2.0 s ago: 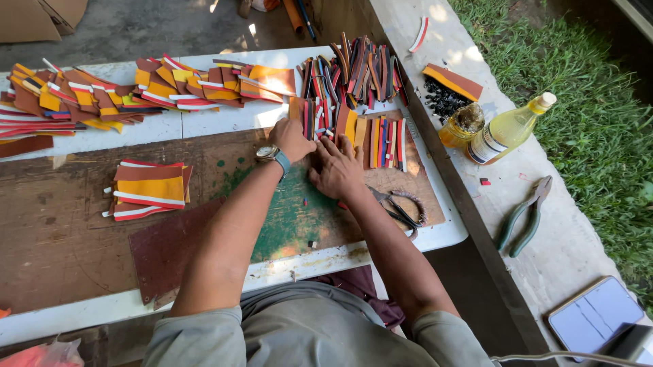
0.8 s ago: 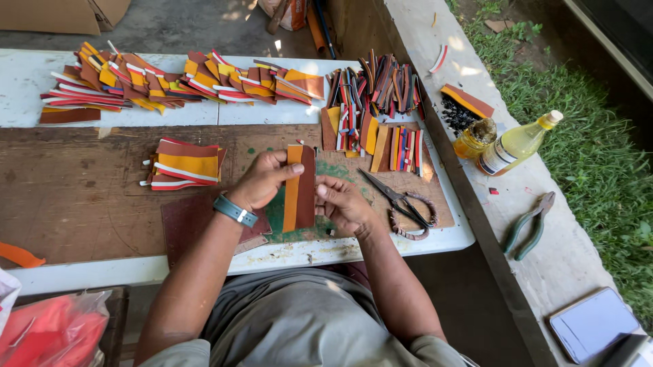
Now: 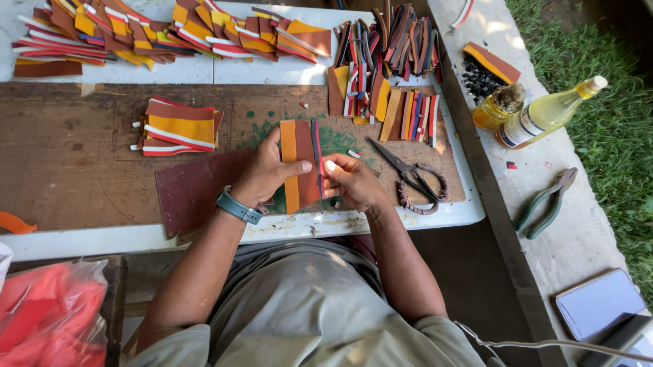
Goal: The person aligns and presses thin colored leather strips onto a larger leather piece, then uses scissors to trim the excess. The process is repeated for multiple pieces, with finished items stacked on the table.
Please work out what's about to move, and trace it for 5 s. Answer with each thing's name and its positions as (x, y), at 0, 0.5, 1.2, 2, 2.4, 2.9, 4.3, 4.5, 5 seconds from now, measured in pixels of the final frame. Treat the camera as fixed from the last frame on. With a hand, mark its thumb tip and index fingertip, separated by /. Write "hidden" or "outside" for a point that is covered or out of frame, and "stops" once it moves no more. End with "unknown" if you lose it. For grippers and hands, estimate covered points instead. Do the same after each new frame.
left hand: (310, 165)/(304, 130) (310, 175)/(306, 132) (307, 171)/(303, 136) (306, 172)/(304, 141) (310, 183)/(308, 157) (306, 187)/(308, 175) (301, 196)/(306, 165) stops
right hand: (327, 167)/(321, 167) (327, 186)/(325, 182) (332, 178)/(320, 182) (346, 172)/(322, 183) (323, 196)/(318, 189) (336, 178)/(321, 184) (325, 192)/(322, 191) stops

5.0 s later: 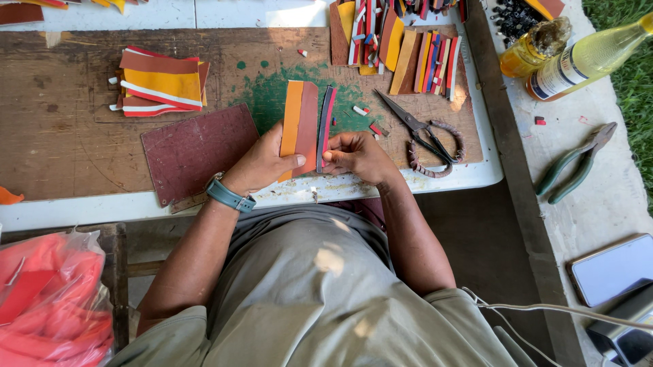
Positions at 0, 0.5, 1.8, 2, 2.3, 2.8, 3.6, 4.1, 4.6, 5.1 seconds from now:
yellow and brown leather piece: (299, 128) (299, 129) (298, 114) (307, 124) (304, 134) (306, 127) (309, 141) (305, 142) (309, 153) (302, 154)
thin black and red leather strip: (324, 128) (323, 129) (321, 117) (328, 126) (341, 136) (333, 127) (335, 147) (329, 142) (329, 151) (325, 158)
left hand: (305, 159)/(306, 125) (302, 160)/(307, 127) (318, 150)/(304, 122) (315, 150)/(313, 131) (318, 143)/(320, 132) (320, 140)/(319, 125) (322, 141)/(319, 129) (321, 131)/(319, 123) (323, 136)/(315, 120) (322, 127)/(323, 113)
right hand: (327, 153)/(324, 152) (325, 155)/(323, 155) (321, 153)/(328, 151) (322, 161)/(330, 155) (339, 148)/(343, 140) (336, 146)/(337, 144) (335, 146)/(342, 140) (333, 138)/(332, 136) (326, 140)/(333, 144) (337, 130)/(336, 126)

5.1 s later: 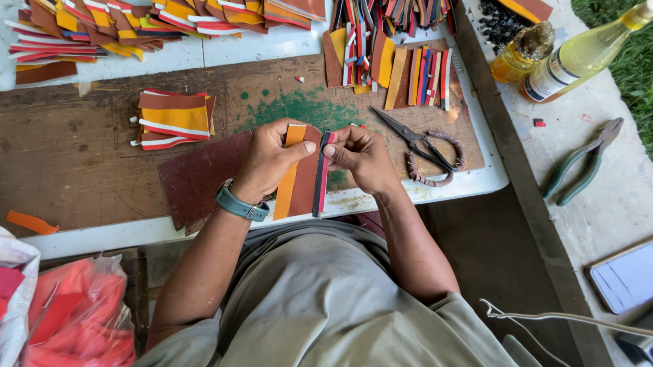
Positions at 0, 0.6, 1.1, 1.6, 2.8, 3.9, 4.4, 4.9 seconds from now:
yellow and brown leather piece: (297, 172) (304, 174) (308, 191) (303, 153) (305, 143) stops
thin black and red leather strip: (321, 174) (327, 174) (330, 186) (320, 148) (324, 137) stops
small white leather scrap: (355, 125) (355, 125) (355, 125) hidden hidden (338, 98) stops
left hand: (313, 146)/(313, 133) (319, 143)/(321, 139) (320, 145)/(320, 139) (306, 119)/(286, 78) (307, 156)/(304, 116) (307, 155)/(313, 114) (308, 156)/(307, 121) (307, 155)/(307, 121)
right hand: (329, 147)/(329, 143) (334, 143)/(332, 142) (331, 147)/(335, 149) (343, 135)/(343, 122) (319, 107)/(319, 109) (344, 110)/(346, 110) (322, 116)/(323, 117) (324, 130)/(322, 133)

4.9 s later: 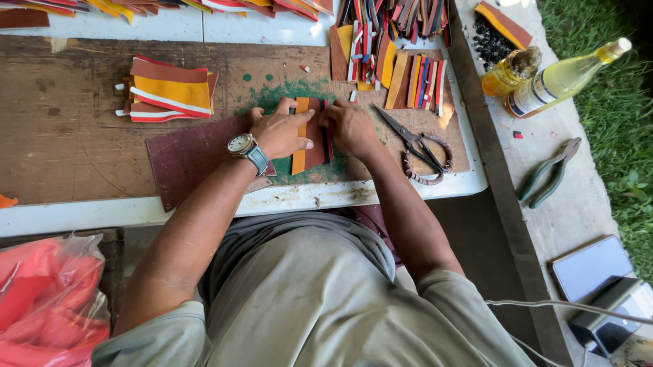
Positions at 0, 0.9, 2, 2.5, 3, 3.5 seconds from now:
left hand: (310, 149)/(312, 115) (312, 150)/(313, 115) (313, 159)/(315, 129) stops
right hand: (331, 126)/(328, 129) (331, 135)/(328, 135) (330, 174)/(326, 144) (336, 152)/(333, 149) (336, 158)/(334, 159) (334, 160)/(332, 160)

